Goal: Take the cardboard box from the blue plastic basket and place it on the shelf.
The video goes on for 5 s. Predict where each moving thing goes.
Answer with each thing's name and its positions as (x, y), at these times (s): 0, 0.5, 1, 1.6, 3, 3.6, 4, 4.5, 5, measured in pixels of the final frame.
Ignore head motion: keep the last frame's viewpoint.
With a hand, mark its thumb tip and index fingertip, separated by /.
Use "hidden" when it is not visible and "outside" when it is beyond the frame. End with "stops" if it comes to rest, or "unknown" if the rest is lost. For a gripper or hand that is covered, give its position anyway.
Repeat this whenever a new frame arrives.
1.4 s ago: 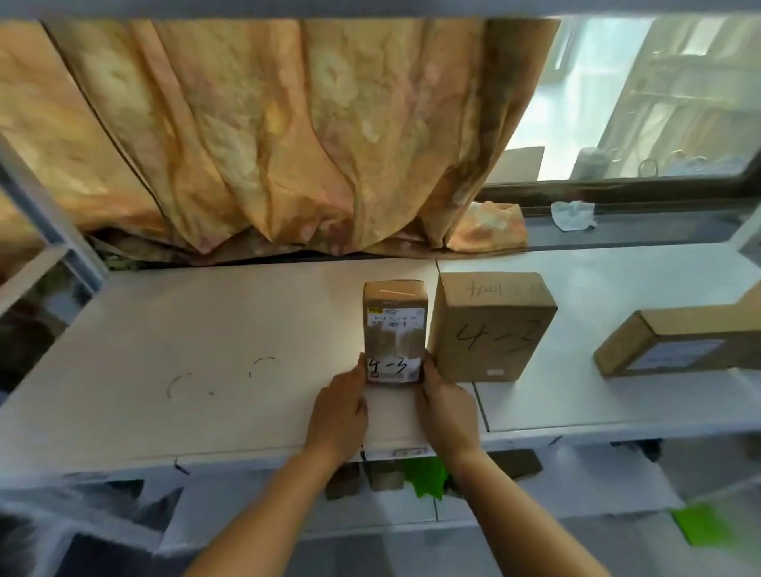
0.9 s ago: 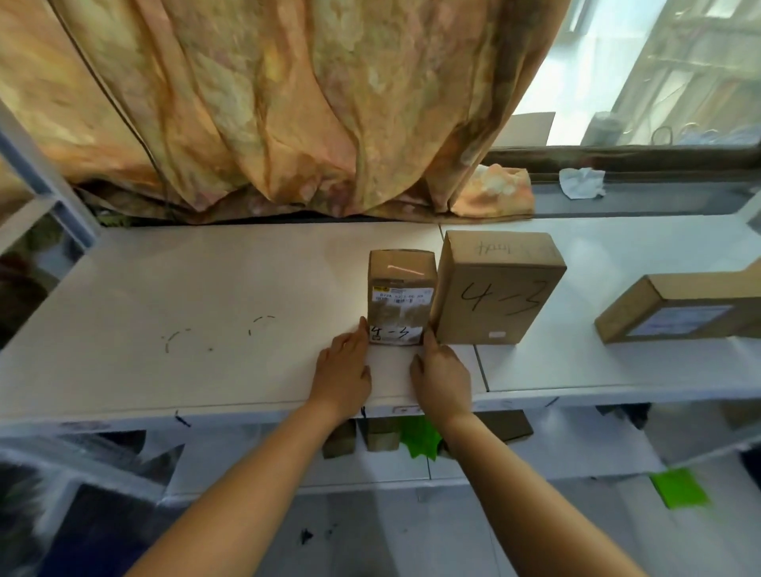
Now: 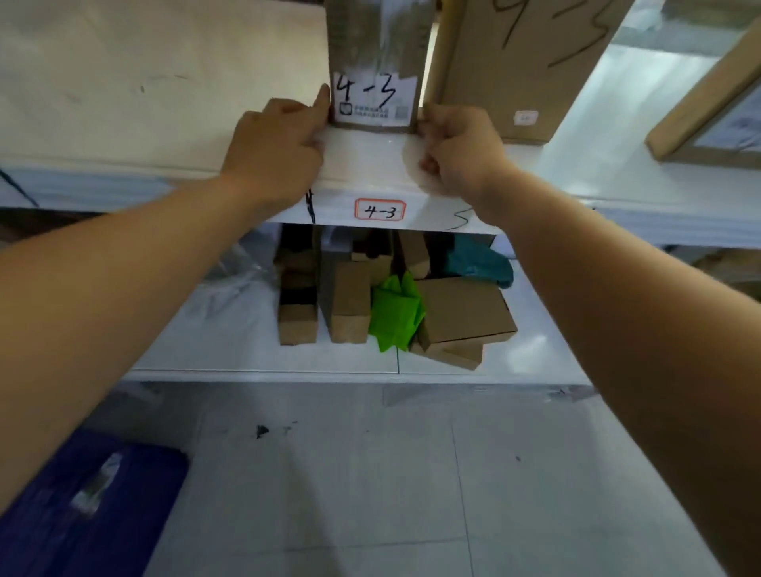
small cardboard box marked 4-2: hidden hidden (93, 493) (93, 493) outside hidden hidden hidden hidden
left hand: (311, 136)/(326, 79) (75, 374)/(1, 298) outside outside outside unknown
right hand: (440, 138)/(409, 127) (366, 306)/(326, 250) outside outside outside unknown

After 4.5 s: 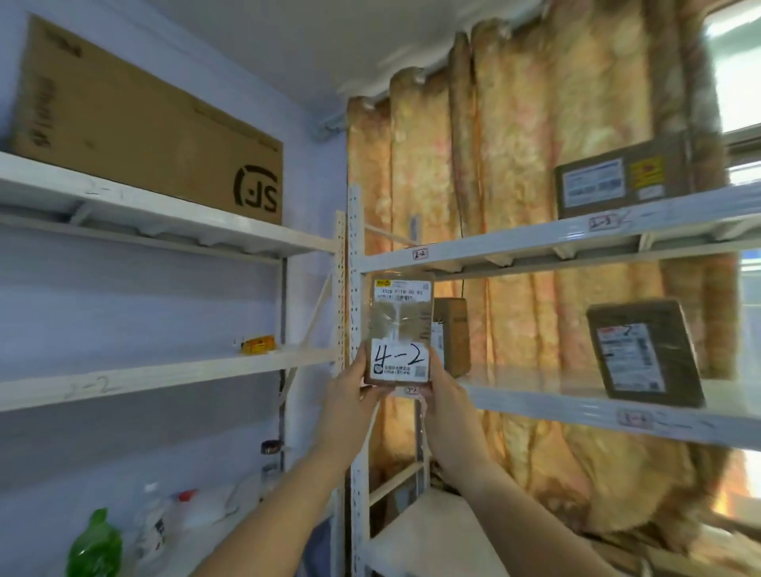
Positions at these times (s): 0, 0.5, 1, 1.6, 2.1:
small cardboard box marked 4-2: (400, 332) (398, 392) (423, 492) (423, 527) (414, 527)
left hand: (389, 385)/(390, 339) (392, 445)/(374, 397) (412, 531)/(407, 501) (404, 551)/(405, 536) (401, 550)/(403, 547)
right hand: (429, 390)/(421, 337) (426, 450)/(425, 398) (437, 538)/(439, 500) (433, 576)/(435, 534) outside/(426, 542)

